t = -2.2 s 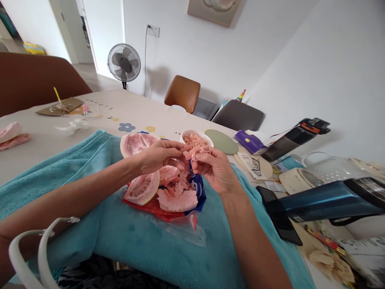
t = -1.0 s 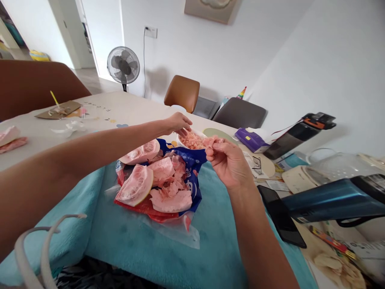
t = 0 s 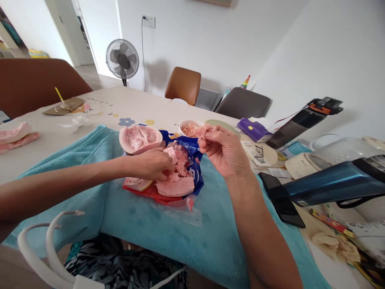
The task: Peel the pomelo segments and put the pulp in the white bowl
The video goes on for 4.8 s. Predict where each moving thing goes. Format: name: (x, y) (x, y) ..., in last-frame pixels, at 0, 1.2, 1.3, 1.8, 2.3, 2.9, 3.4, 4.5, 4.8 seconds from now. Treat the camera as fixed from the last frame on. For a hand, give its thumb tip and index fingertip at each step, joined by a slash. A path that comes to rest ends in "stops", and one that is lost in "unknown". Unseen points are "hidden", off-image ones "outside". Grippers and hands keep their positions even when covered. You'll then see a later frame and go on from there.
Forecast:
pink pomelo segment with membrane: (203, 133) (195, 138) (194, 138) (185, 149) (185, 149) stops
left hand: (165, 174)/(162, 176) (172, 166)/(176, 168) (170, 166)/(177, 167) (179, 164)/(184, 160) (178, 165)/(185, 161) (180, 159)/(181, 157) (180, 159)/(181, 156) (179, 160)/(174, 159) (188, 166)/(183, 165)
right hand: (204, 134)/(208, 136) (195, 139)/(197, 140) (195, 139)/(196, 140) (180, 148)/(189, 148) (184, 146)/(191, 146) (187, 143)/(194, 145) (183, 143)/(192, 145) (185, 142)/(190, 145) (185, 144)/(188, 146)

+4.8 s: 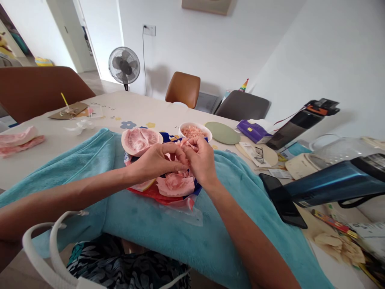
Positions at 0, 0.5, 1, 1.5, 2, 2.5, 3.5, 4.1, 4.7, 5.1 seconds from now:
pink pomelo segment with membrane: (183, 147) (182, 148) (182, 154) (187, 150) (187, 146) (190, 136) (171, 134) (178, 145) (177, 150) (173, 148)
left hand: (188, 165)/(183, 165) (171, 151)/(165, 151) (187, 124)/(187, 125) (191, 126)/(195, 126) (190, 124)/(194, 122) (183, 136)/(187, 136) (172, 131)/(176, 131) (179, 148)/(182, 138) (178, 147)/(175, 153) (173, 144)/(169, 148)
right hand: (185, 145)/(188, 147) (182, 144)/(186, 147) (182, 156)/(186, 156) (184, 150)/(192, 150) (184, 145)/(193, 147) (191, 137)/(199, 139) (175, 144)/(179, 161) (178, 146)/(176, 143) (176, 142)/(180, 145) (177, 140)/(178, 145)

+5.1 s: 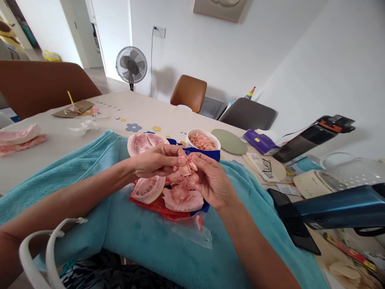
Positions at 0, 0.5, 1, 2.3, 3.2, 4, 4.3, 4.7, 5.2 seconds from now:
pink pomelo segment with membrane: (186, 164) (186, 166) (187, 167) (185, 170) (183, 171) (176, 156) (179, 159) (179, 155) (184, 155)
left hand: (188, 160)/(181, 162) (185, 167)/(179, 168) (180, 162)/(177, 165) (180, 164)/(180, 163) (176, 161)/(175, 162) (183, 154)/(179, 158) (185, 159)/(178, 165) (182, 154)/(183, 155) (185, 153)/(187, 146)
right hand: (192, 156)/(192, 160) (186, 163)/(189, 163) (193, 160)/(190, 158) (186, 166)/(185, 160) (181, 167)/(183, 168) (218, 132)/(221, 131) (204, 133)/(206, 135) (208, 127)/(208, 133) (185, 160)/(184, 153)

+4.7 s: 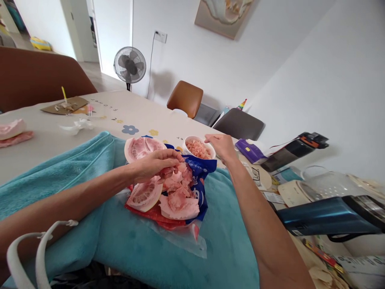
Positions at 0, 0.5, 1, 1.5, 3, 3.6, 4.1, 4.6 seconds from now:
pink pomelo segment with membrane: (179, 163) (183, 163) (183, 163) (184, 170) (183, 174) (180, 169) (177, 166) (176, 163)
left hand: (182, 162)/(182, 163) (185, 162)/(186, 154) (183, 164)/(184, 152) (184, 169)/(183, 160) (184, 169)/(181, 170) (181, 167)/(180, 168) (182, 168)/(180, 167) (181, 163)/(178, 163)
right hand: (206, 136)/(205, 142) (184, 169)/(183, 161) (184, 169)/(184, 165) (188, 168)/(183, 166) (185, 169)/(185, 169) (190, 168)/(187, 166) (217, 138)/(215, 132) (206, 139)/(205, 129)

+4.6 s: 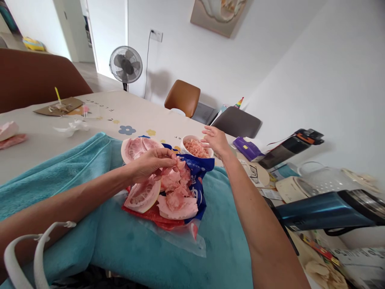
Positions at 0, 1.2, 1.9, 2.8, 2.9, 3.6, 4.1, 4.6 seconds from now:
pink pomelo segment with membrane: (174, 162) (175, 164) (171, 167) stops
right hand: (204, 137)/(203, 128) (180, 162)/(179, 160) (179, 164)/(181, 159) (184, 166)/(180, 162) (182, 164)/(180, 163) (183, 165)/(182, 161) (182, 165)/(186, 162) (180, 167)/(181, 160)

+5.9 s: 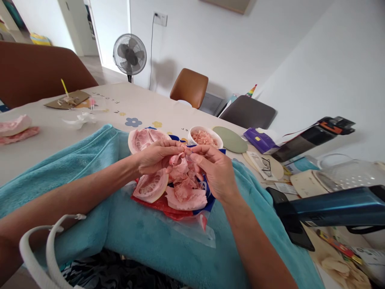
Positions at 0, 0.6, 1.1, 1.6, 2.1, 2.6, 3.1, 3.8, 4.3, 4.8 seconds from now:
pink pomelo segment with membrane: (181, 157) (184, 160) (183, 159) (180, 157) (182, 153) (183, 147) (183, 143) (187, 153) (188, 154) (193, 152)
left hand: (185, 149)/(186, 151) (190, 152)/(186, 158) (188, 152)/(188, 155) (187, 149)/(187, 151) (186, 147)/(190, 152) (181, 148)/(186, 146) (181, 149)/(188, 138) (188, 148)/(186, 153) (189, 151)/(188, 153) (187, 144)/(184, 153)
right hand: (192, 154)/(191, 153) (187, 157)/(190, 157) (192, 152)/(194, 154) (206, 148)/(209, 150) (237, 128)/(236, 124) (207, 125)/(210, 126) (212, 127)/(211, 119) (191, 149)/(186, 149) (194, 150)/(189, 151) (197, 154)/(195, 154)

